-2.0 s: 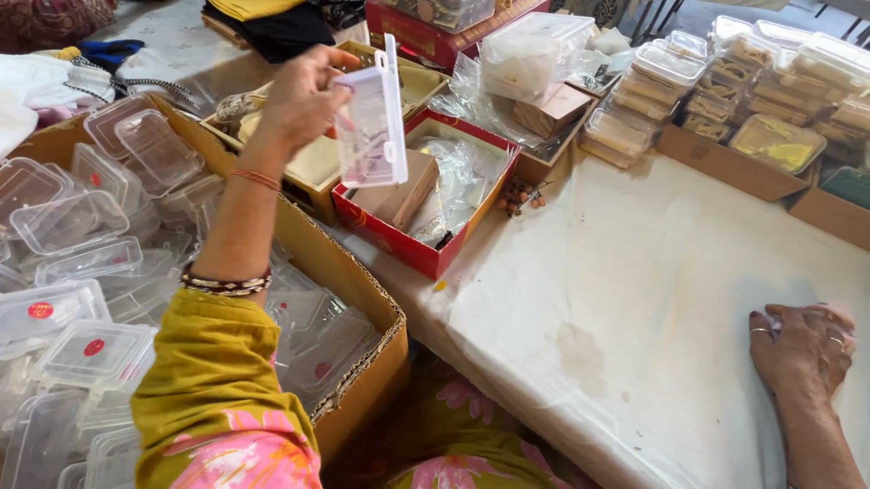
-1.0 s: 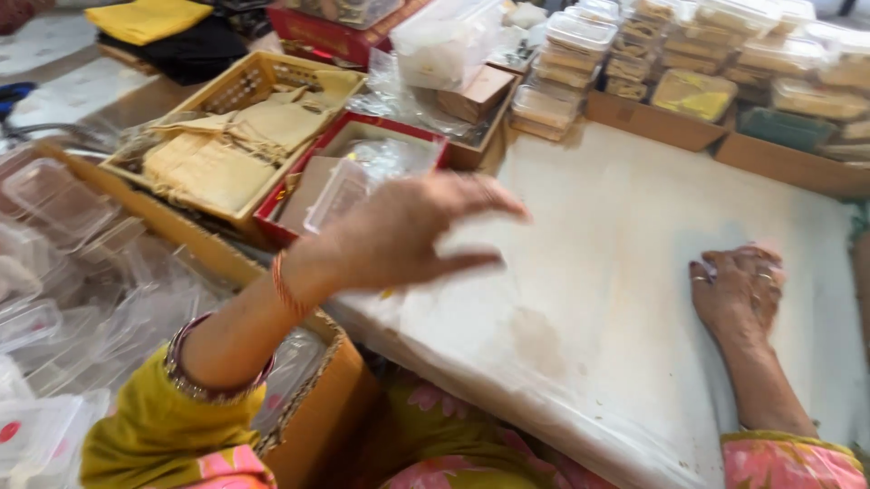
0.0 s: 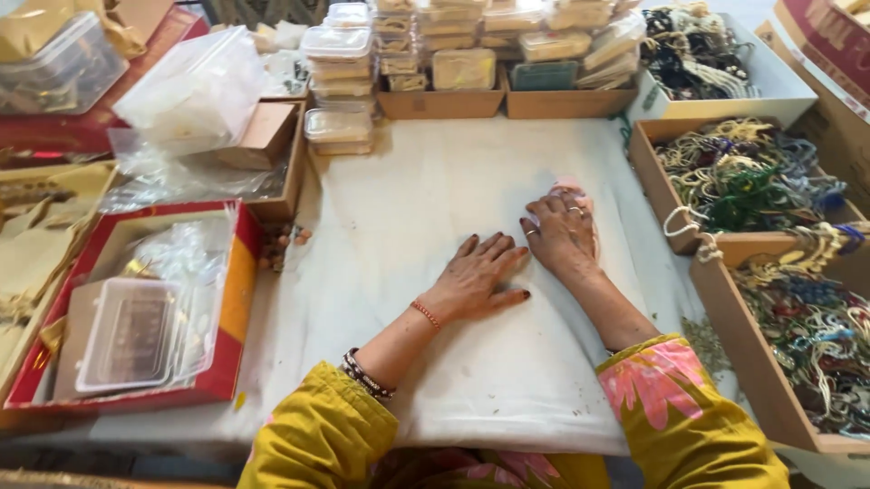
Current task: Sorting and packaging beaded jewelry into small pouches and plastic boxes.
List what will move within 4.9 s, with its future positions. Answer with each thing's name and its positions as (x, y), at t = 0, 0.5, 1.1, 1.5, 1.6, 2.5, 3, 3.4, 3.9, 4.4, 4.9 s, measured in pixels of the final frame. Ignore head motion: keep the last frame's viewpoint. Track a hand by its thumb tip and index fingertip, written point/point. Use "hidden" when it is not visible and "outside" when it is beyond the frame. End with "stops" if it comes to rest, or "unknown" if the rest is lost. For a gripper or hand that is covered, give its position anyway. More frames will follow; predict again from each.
pink cloth: (571, 201) (571, 201) (571, 201) (571, 201) (571, 201) (571, 201) (571, 201) (571, 201) (571, 201) (571, 201) (553, 201)
green bead necklace: (741, 190) (741, 190) (741, 190) (741, 190) (741, 190) (734, 184) (612, 166) (521, 222) (504, 235) (503, 235) (486, 226)
left hand: (524, 298)/(524, 252) (517, 296)/(519, 261) (517, 296)/(519, 263) (517, 296)/(519, 262) (517, 296)/(519, 262) (517, 296)/(519, 263) (507, 264)/(499, 218) (481, 241)/(484, 226) (486, 259)/(480, 237) (495, 282)/(495, 255) (452, 235)/(441, 229)
right hand: (525, 222)/(531, 206) (531, 217)/(546, 189) (660, 188)/(682, 175) (702, 181)/(773, 151) (719, 182)/(800, 157) (645, 195)/(692, 201) (519, 209)/(536, 176) (496, 229)/(494, 207) (511, 240)/(505, 225) (507, 241)/(498, 224) (534, 221)/(537, 202)

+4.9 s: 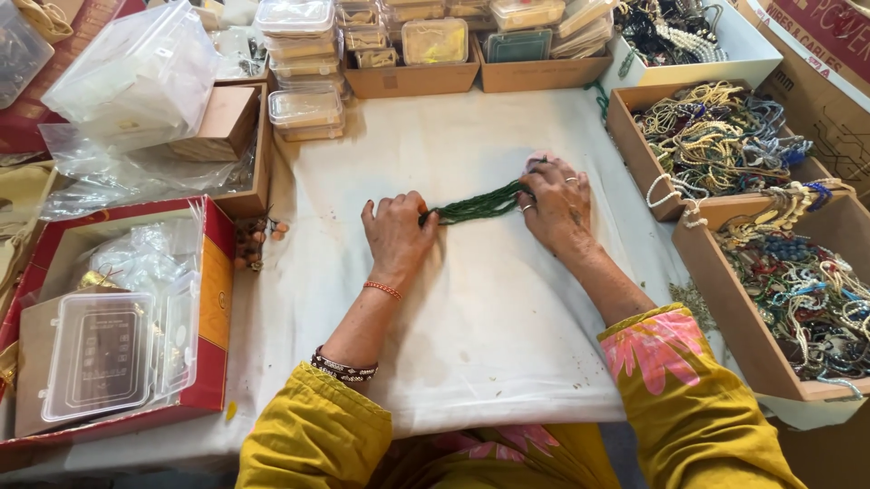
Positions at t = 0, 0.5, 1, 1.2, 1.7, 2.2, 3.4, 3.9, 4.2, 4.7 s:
pink cloth: (544, 177) (541, 182) (552, 187) (552, 187) (552, 187) (552, 187) (552, 187) (552, 187) (552, 187) (523, 185)
green bead necklace: (478, 206) (494, 205) (493, 211) (507, 194) (484, 225) (484, 211) (689, 164) (678, 159) stops
left hand: (439, 217)/(427, 212) (457, 233)/(458, 223) (466, 221)/(481, 205) (482, 232)/(497, 219) (494, 250)/(479, 189) (472, 221)/(462, 205) (473, 224)/(479, 211) (479, 231)/(485, 223) (482, 234)/(486, 227) (482, 242)/(488, 233)
right hand: (521, 199)/(523, 179) (545, 197)/(543, 167) (475, 244)/(475, 200) (490, 240)/(482, 218) (493, 230)/(477, 206) (498, 212)/(490, 184) (639, 140)/(684, 109) (570, 183)/(581, 166) (579, 181)/(591, 163) (529, 199)/(529, 179)

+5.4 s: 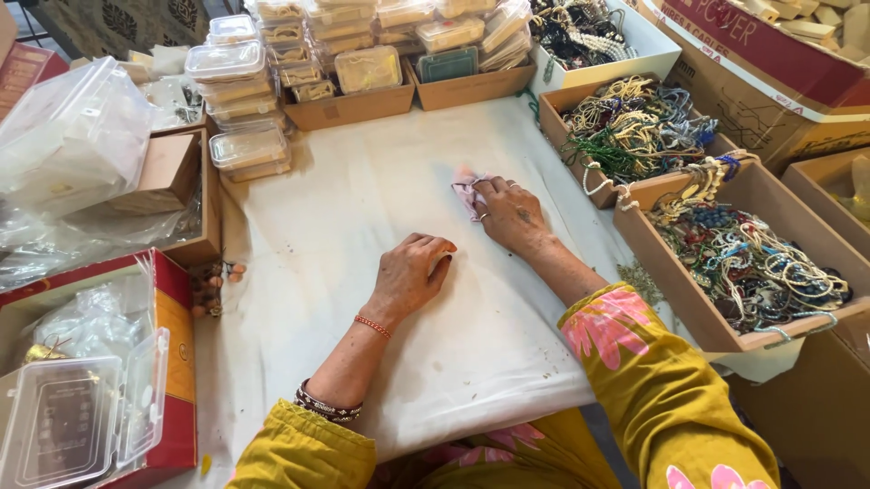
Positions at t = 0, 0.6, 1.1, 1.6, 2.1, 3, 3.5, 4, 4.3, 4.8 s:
pink cloth: (470, 192) (490, 189) (490, 189) (490, 189) (490, 189) (506, 175) (438, 246) (449, 225) (439, 238) (442, 233)
gray-blue bead necklace: (678, 109) (678, 109) (674, 117) (682, 115) (568, 124) (436, 249) (412, 246) (423, 254) (420, 262) (434, 267)
left hand: (444, 259)/(449, 253) (443, 261)/(448, 255) (444, 262)/(449, 256) (445, 263)/(450, 256) (445, 260)/(450, 253) (443, 260)/(432, 234) (431, 254)/(427, 245) (426, 247)/(417, 239) (429, 248)/(419, 232) (439, 257)/(437, 245)
right hand: (481, 207)/(479, 185) (618, 133)/(625, 119) (652, 139)/(672, 128) (722, 76)/(701, 84) (678, 68)/(634, 65) (481, 195)/(479, 180) (438, 235)/(415, 218) (452, 219)/(439, 210) (442, 236)/(426, 226) (449, 220)/(440, 213)

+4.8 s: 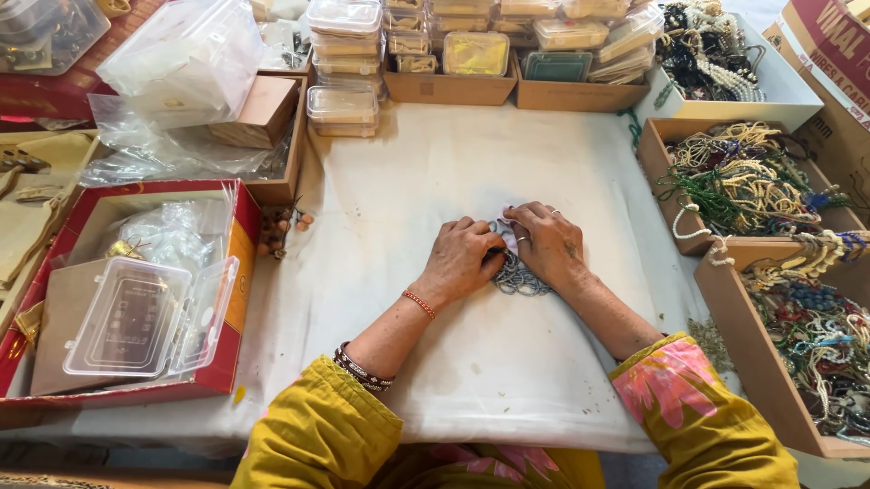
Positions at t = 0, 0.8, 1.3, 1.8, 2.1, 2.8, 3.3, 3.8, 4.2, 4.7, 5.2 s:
pink cloth: (507, 235) (508, 237) (524, 225) (513, 247) (513, 249) (540, 217) (558, 209) (562, 207) (518, 245) stops
gray-blue bead necklace: (514, 270) (522, 278) (519, 277) (501, 268) (507, 268) (496, 211) (515, 207) (514, 199) (477, 227) (475, 228) (478, 215)
left hand: (499, 258)/(500, 247) (505, 274)/(501, 259) (492, 263)/(496, 255) (492, 228)/(495, 217) (502, 237)/(501, 223) (444, 202)/(453, 180) (463, 210)/(469, 198) (441, 202)/(441, 193) (508, 249)/(505, 212) (510, 271)/(504, 237) (427, 206)/(424, 197)
right hand: (517, 224)/(510, 215) (516, 225)/(510, 218) (536, 209)/(529, 198) (490, 247)/(501, 216) (509, 235)/(505, 223) (555, 196)/(551, 193) (583, 178)/(567, 183) (591, 186)/(582, 178) (521, 221)/(518, 213) (526, 221)/(520, 210) (518, 221)/(519, 214)

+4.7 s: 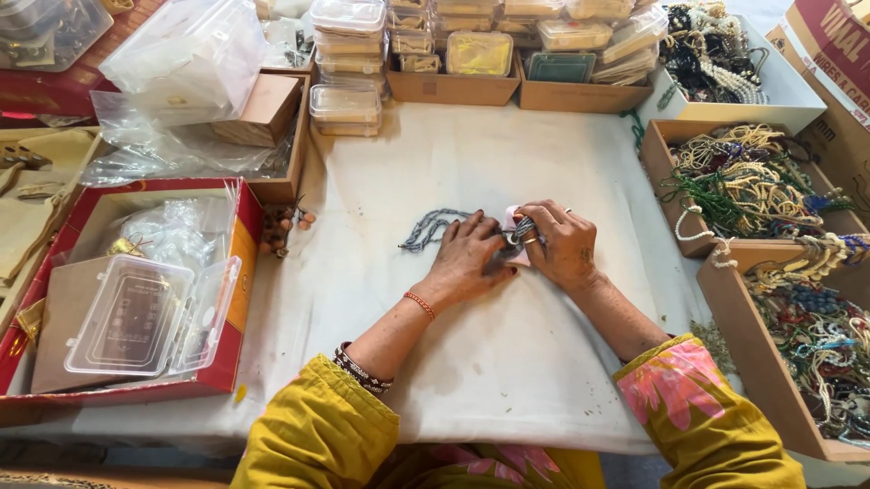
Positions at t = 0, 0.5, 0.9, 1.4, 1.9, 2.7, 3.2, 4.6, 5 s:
pink cloth: (515, 239) (518, 244) (519, 242) (510, 243) (514, 254) (547, 209) (549, 214) (489, 245) (550, 212)
gray-blue bead necklace: (476, 228) (478, 215) (474, 227) (473, 229) (473, 227) (485, 241) (487, 247) (473, 235) (481, 241)
left hand: (510, 271)/(504, 237) (427, 206)/(425, 196) (409, 209)/(405, 198) (502, 256)/(495, 230) (492, 226)/(483, 226) (495, 244)/(489, 243) (486, 259)/(484, 247) (472, 252)/(468, 235) (476, 248)/(468, 241)
right hand: (527, 221)/(520, 210) (518, 221)/(519, 214) (524, 221)/(523, 212) (516, 229)/(510, 219) (512, 229)/(516, 223) (547, 199)/(550, 186) (557, 222)/(548, 199) (495, 245)/(490, 219) (553, 214)/(552, 196)

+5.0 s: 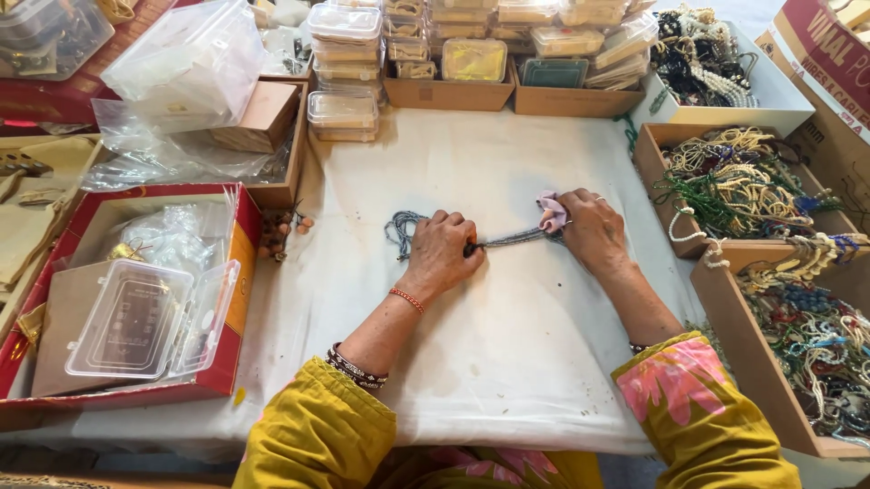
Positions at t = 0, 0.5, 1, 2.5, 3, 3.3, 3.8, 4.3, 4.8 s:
pink cloth: (551, 215) (519, 236) (495, 254) (510, 242) (492, 254) (533, 231) (505, 251) (504, 245) (545, 225)
left hand: (478, 251)/(470, 244) (478, 251)/(475, 246) (483, 254)/(477, 245) (480, 250)/(479, 244) (479, 248)/(475, 244) (476, 247)/(472, 244) (477, 246)/(476, 241) (463, 236)/(458, 233) (467, 240)/(461, 234)
right hand: (554, 217)/(553, 199) (516, 239)/(515, 225) (509, 254)/(496, 235) (516, 247)/(507, 229) (512, 250)/(495, 234) (533, 233)/(533, 217) (518, 252)/(501, 237) (513, 243)/(499, 226) (548, 223)/(546, 210)

